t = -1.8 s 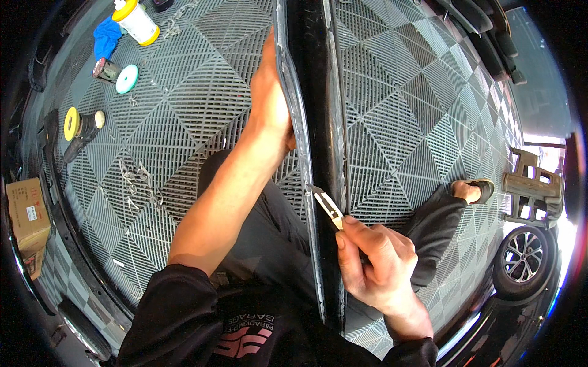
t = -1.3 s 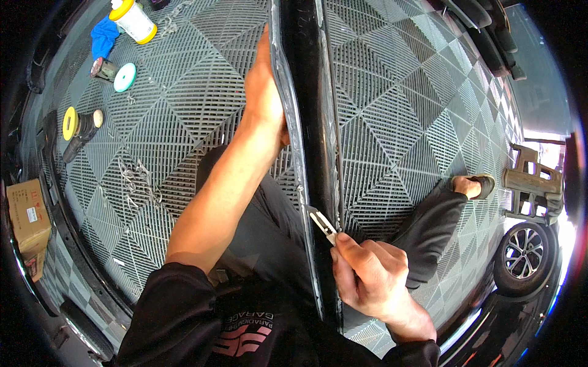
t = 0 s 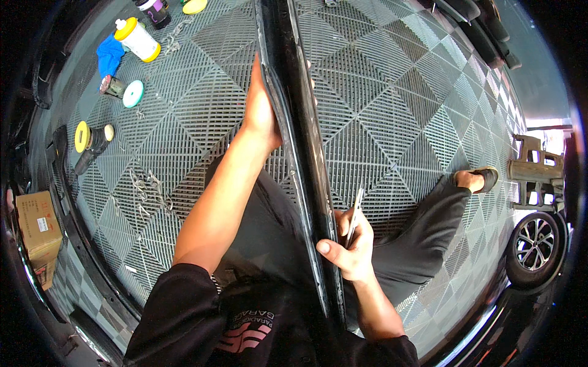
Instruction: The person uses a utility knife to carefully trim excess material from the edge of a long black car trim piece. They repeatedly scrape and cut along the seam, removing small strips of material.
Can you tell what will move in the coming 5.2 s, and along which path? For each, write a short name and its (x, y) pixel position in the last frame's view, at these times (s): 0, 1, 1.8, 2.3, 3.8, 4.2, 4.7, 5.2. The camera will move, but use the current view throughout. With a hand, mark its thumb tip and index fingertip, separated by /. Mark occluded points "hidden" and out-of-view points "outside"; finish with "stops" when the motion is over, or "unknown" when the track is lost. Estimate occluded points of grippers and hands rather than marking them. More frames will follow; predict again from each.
long black car trim piece: (302, 147) (295, 151) (289, 139) (289, 140) (316, 103) (330, 106) (332, 100) (330, 100)
utility knife: (355, 217) (351, 213) (348, 209) (346, 207) (359, 133) (362, 122) (342, 107) (337, 101)
left hand: (259, 56)/(308, 65) (290, 200)/(285, 198) (287, 171)/(278, 169) (261, 152)/(253, 152) (296, 73)/(329, 93) (317, 73)/(334, 92) (321, 73)/(333, 85) (311, 68)/(339, 82)
right hand: (316, 247)/(345, 233) (309, 236)/(336, 233) (307, 234)/(336, 233) (307, 232)/(335, 226) (332, 135)/(346, 153) (366, 134)/(362, 126) (348, 118)/(349, 104) (342, 113)/(342, 99)

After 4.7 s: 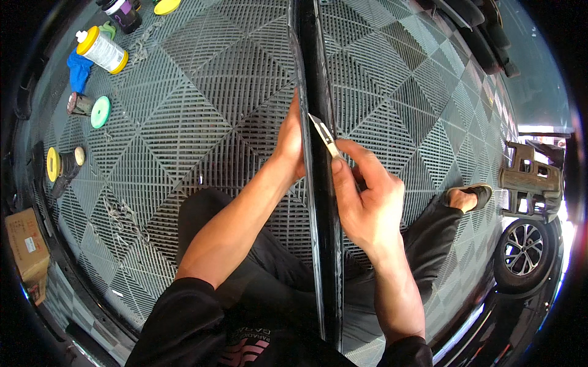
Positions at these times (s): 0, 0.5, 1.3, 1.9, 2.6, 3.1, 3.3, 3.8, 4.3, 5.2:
long black car trim piece: (319, 128) (317, 129) (318, 132) (317, 132) (317, 135) (318, 138) (317, 140) (317, 139) (318, 140) (316, 144)
utility knife: (333, 149) (326, 141) (324, 148) (322, 162) (323, 190) (324, 202) (325, 205) (326, 199) (324, 211) (325, 240)
left hand: (307, 93)/(321, 110) (294, 88)/(328, 105) (291, 84)/(326, 108) (291, 85)/(324, 109) (299, 91)/(314, 101) (305, 93)/(316, 102) (304, 93)/(317, 100) (286, 80)/(322, 104) (288, 85)/(322, 113) (287, 85)/(322, 113)
right hand: (339, 164)/(342, 145) (331, 157)/(332, 137) (329, 164)/(328, 143) (327, 179)/(326, 157) (332, 210)/(330, 193) (334, 224)/(331, 207) (334, 226)/(332, 210) (332, 216)/(331, 196) (333, 230)/(331, 215) (328, 257)/(329, 237)

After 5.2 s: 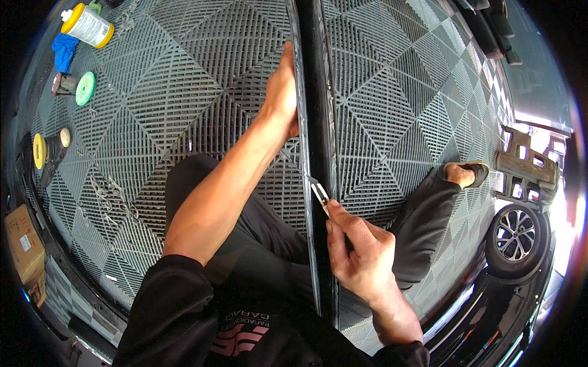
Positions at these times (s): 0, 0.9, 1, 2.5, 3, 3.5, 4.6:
utility knife: (327, 206) (326, 237) (326, 238) (329, 169) (329, 185) (328, 204) (325, 243)
left hand: (285, 41)/(323, 71) (286, 45)/(322, 75) (286, 45)/(322, 75) (284, 36)/(324, 63) (300, 44)/(323, 65) (286, 41)/(324, 72) (288, 41)/(324, 71)
right hand: (330, 225)/(331, 202) (328, 254)/(330, 234) (328, 255)/(330, 235) (335, 189)/(336, 166) (334, 205)/(334, 183) (336, 223)/(334, 205) (328, 259)/(329, 241)

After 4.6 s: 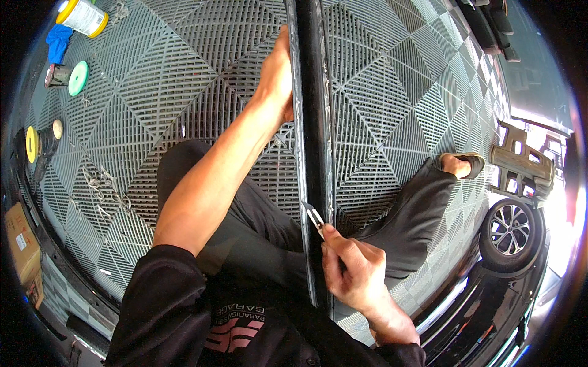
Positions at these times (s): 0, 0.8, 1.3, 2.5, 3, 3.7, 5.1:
long black car trim piece: (311, 92) (313, 84) (316, 84) (313, 90) (311, 91) (303, 93) (300, 99)
utility knife: (322, 229) (328, 132) (326, 138) (327, 224) (343, 249) (362, 214) (361, 213)
left hand: (286, 23)/(322, 54) (288, 23)/(320, 48) (284, 22)/(325, 47) (288, 24)/(323, 54) (292, 28)/(315, 55) (274, 98)/(281, 119) (140, 26)/(154, 25)
right hand: (325, 246)/(326, 226) (337, 154)/(338, 133) (333, 158)/(334, 136) (329, 240)/(330, 221) (337, 257)/(351, 238) (315, 231)/(344, 230) (315, 224)/(343, 230)

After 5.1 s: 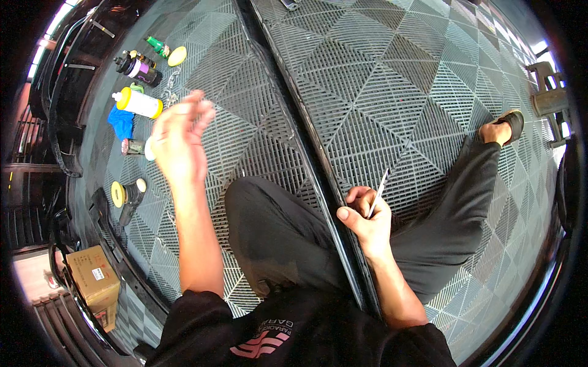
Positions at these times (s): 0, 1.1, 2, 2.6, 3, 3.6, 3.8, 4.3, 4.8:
long black car trim piece: (297, 124) (303, 122) (294, 127) (300, 127) (290, 127) (297, 129) (298, 129) (312, 123) (318, 147)
utility knife: (378, 196) (381, 195) (373, 196) (376, 193) (370, 194) (367, 192) (370, 191) (379, 183) (366, 147)
left hand: (189, 111)/(195, 109) (264, 133)/(261, 146) (309, 192)/(301, 209) (302, 181)/(304, 192) (307, 183)/(308, 190) (310, 196)/(306, 194) (306, 206)/(305, 203) (199, 224)/(207, 229) (185, 239)/(169, 219)
right hand: (337, 212)/(367, 216) (339, 208)/(369, 215) (331, 212)/(361, 216) (335, 208)/(364, 215) (328, 209)/(350, 209) (327, 205)/(346, 203) (330, 203)/(349, 204) (342, 197)/(368, 203) (322, 152)/(348, 169)

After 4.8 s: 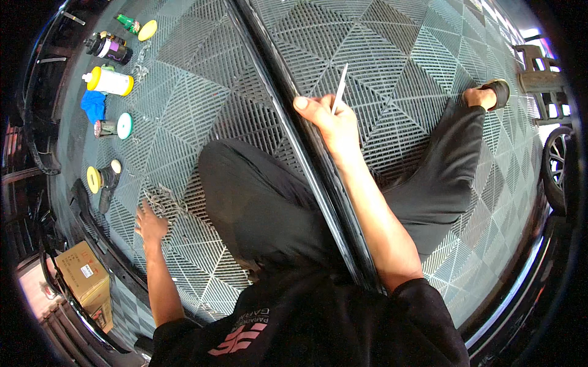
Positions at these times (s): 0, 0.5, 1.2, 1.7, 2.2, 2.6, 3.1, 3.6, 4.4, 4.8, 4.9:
long black car trim piece: (287, 96) (268, 67) (271, 53) (274, 30) (271, 28) (269, 28) (270, 28) (272, 24) stops
utility knife: (339, 94) (330, 71) (290, 69) (294, 48) (278, 41) (277, 43) (275, 46) (277, 47) (280, 53) (281, 56) (281, 51)
left hand: (161, 220)/(142, 203) (230, 32)/(268, 28) (245, 30)/(264, 39) (247, 15)/(267, 28) (240, 7)/(265, 14) (244, 8)/(264, 4) (243, 5)/(265, 3) (240, 2)/(260, 2) (238, 4)/(270, 6) stops
right hand: (291, 101)/(321, 118) (283, 80)/(314, 99) (298, 82)/(293, 67) (302, 59)/(298, 48) (289, 47)/(286, 36) (286, 47)/(281, 36) (287, 51)/(279, 39) (288, 52)/(280, 40) (295, 58)/(284, 46) (291, 61)/(280, 46) (290, 58)/(280, 42)

